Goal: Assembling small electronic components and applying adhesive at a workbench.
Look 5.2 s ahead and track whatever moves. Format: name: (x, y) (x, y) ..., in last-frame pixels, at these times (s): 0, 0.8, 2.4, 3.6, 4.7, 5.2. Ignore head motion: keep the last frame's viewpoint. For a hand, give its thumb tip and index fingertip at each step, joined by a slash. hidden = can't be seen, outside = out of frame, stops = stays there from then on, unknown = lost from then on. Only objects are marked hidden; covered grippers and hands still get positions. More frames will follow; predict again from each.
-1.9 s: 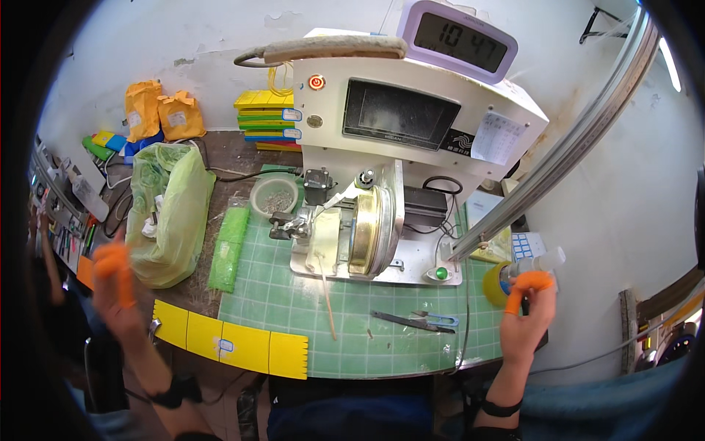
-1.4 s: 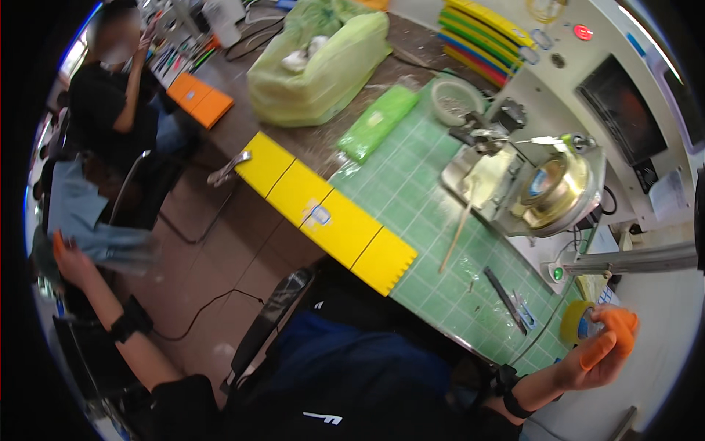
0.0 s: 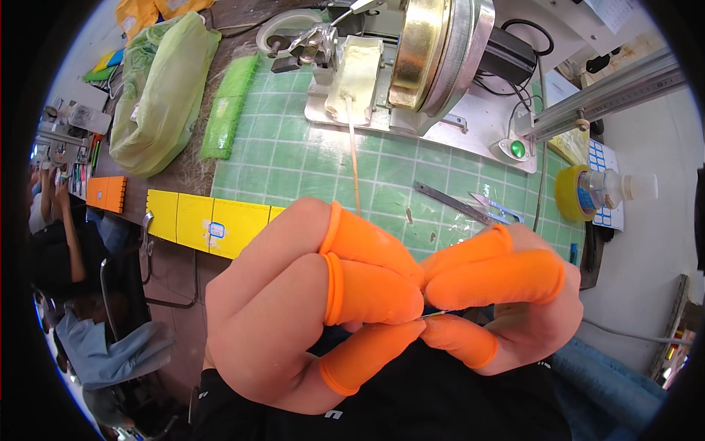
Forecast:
tiny metal hook: (432, 315) (435, 359) hidden hidden hidden hidden
left hand: (397, 323)/(395, 307) (405, 368)/(396, 331) (102, 373)/(89, 374) (176, 249)/(166, 239) (217, 39)/(233, 12) (293, 52)/(295, 39)
right hand: (413, 330)/(441, 292) (420, 386)/(435, 332) (306, 274)/(256, 217) (307, 271)/(260, 217) (372, 238)/(364, 186) (357, 230)/(356, 194)

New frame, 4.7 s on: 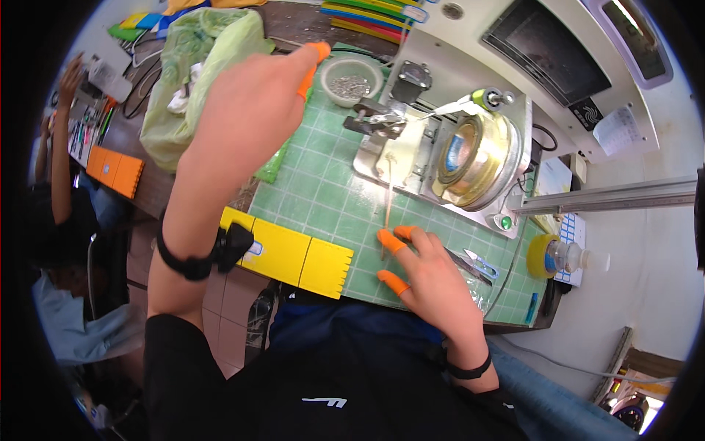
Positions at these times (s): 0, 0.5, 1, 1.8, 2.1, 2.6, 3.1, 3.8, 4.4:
tiny metal hook: hidden hidden hidden hidden (338, 79) (338, 233) (352, 233) (405, 118) (410, 121)
left hand: (302, 81)/(320, 56) (340, 92)/(343, 79) (338, 80)/(342, 75) (344, 72)/(349, 69) (328, 82)/(331, 75) (332, 250)/(319, 226) (342, 243)/(348, 204) (384, 118)/(389, 110) (383, 119)/(395, 107)
right hand: (389, 274)/(390, 234) (379, 267)/(382, 239) (373, 266)/(373, 236) (373, 264)/(370, 234) (373, 264)/(371, 233) (347, 244)/(350, 217) (367, 252)/(370, 224) (409, 174)/(382, 156) (408, 139)/(409, 129)

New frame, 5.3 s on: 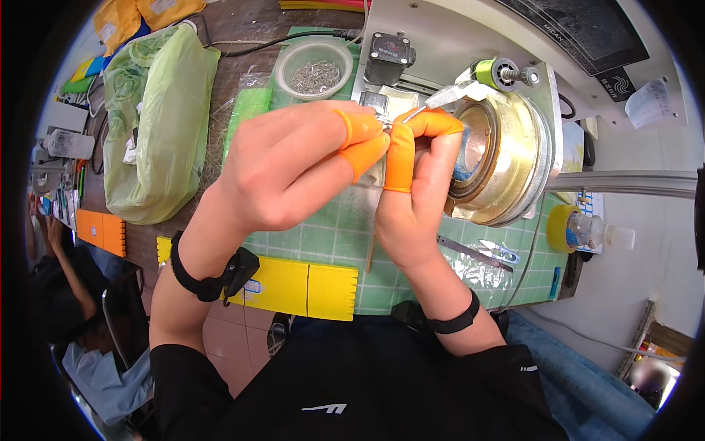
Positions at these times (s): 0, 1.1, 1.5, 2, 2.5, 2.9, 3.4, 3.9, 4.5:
left hand: (348, 158)/(360, 137) (314, 151)/(336, 124) (307, 187)/(317, 172) (391, 258)/(407, 235) (416, 267)/(444, 239) (429, 310)/(444, 267) (447, 302)/(468, 280) (254, 198)/(258, 140) (436, 154)/(448, 135)
right hand: (397, 135)/(402, 129) (430, 175)/(392, 202) (417, 290)/(393, 306) unknown

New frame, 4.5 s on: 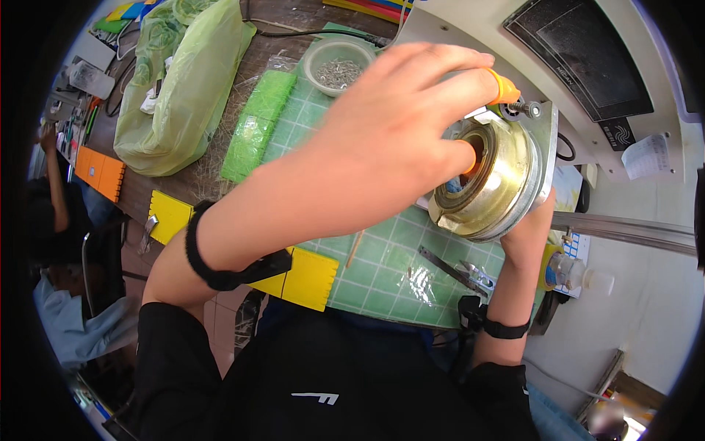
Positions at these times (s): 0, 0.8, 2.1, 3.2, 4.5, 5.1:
left hand: (437, 165)/(450, 150) (292, 119)/(302, 105) (266, 111)/(288, 87) (343, 147)/(379, 93) (334, 166)/(354, 91) (495, 84)/(498, 68)
right hand: (487, 188)/(493, 174) (529, 213)/(540, 206) (566, 247)/(574, 244) (346, 254)/(357, 221) (398, 147)/(409, 130) (419, 139)/(416, 128)

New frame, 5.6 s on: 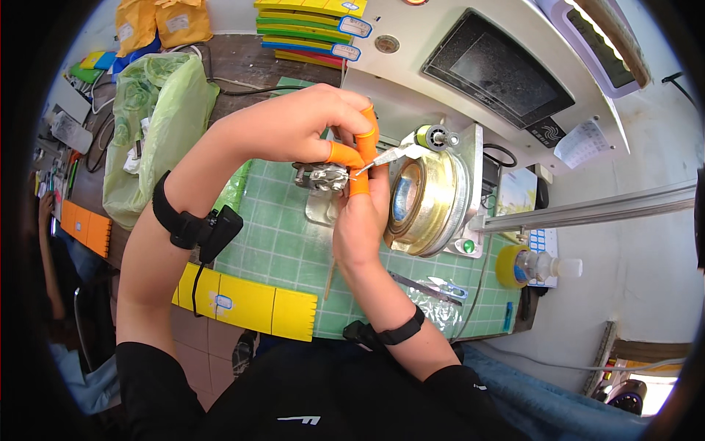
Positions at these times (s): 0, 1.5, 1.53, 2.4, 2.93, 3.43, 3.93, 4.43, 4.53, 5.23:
left hand: (352, 161)/(364, 153) (324, 311)/(326, 302) (327, 308)/(329, 297) (285, 250)/(283, 230) (325, 212)/(310, 197) (322, 222)/(317, 215) unknown
right hand: (364, 157)/(364, 140) (343, 290)/(339, 278) (342, 289)/(338, 277) (334, 204)/(349, 196) (327, 277)/(332, 260) (331, 287)/(332, 275) (323, 212)/(352, 183) (341, 171)/(351, 165) (350, 179)/(355, 172) (312, 258)/(316, 229)

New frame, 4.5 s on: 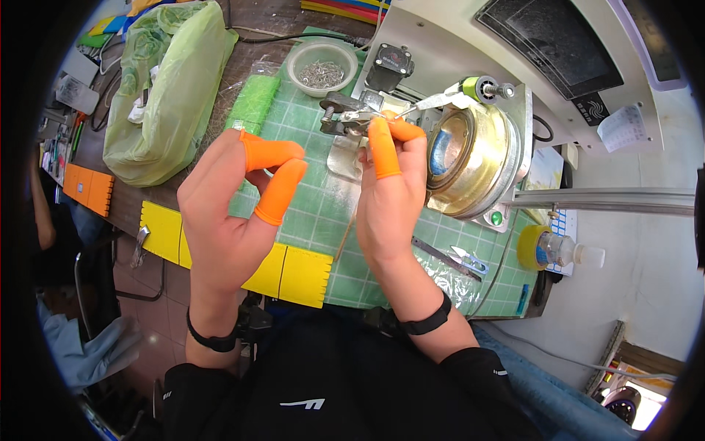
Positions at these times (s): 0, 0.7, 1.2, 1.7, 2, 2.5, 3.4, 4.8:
thin wooden glue stick: (348, 229) (348, 229) (348, 229) (348, 229) (376, 165) (408, 178) (360, 214) (360, 214)
left hand: (295, 167)/(288, 155) (359, 192)/(360, 167) (353, 251)/(356, 234) (342, 237)/(343, 225) (348, 225)/(351, 215) unknown
right hand: (380, 127)/(386, 122) (331, 214)/(339, 181) (351, 264)/(354, 248) (359, 251)/(352, 233) (378, 227)/(375, 187) (410, 267)/(408, 239) (476, 243)/(498, 213) (517, 293)/(530, 276)

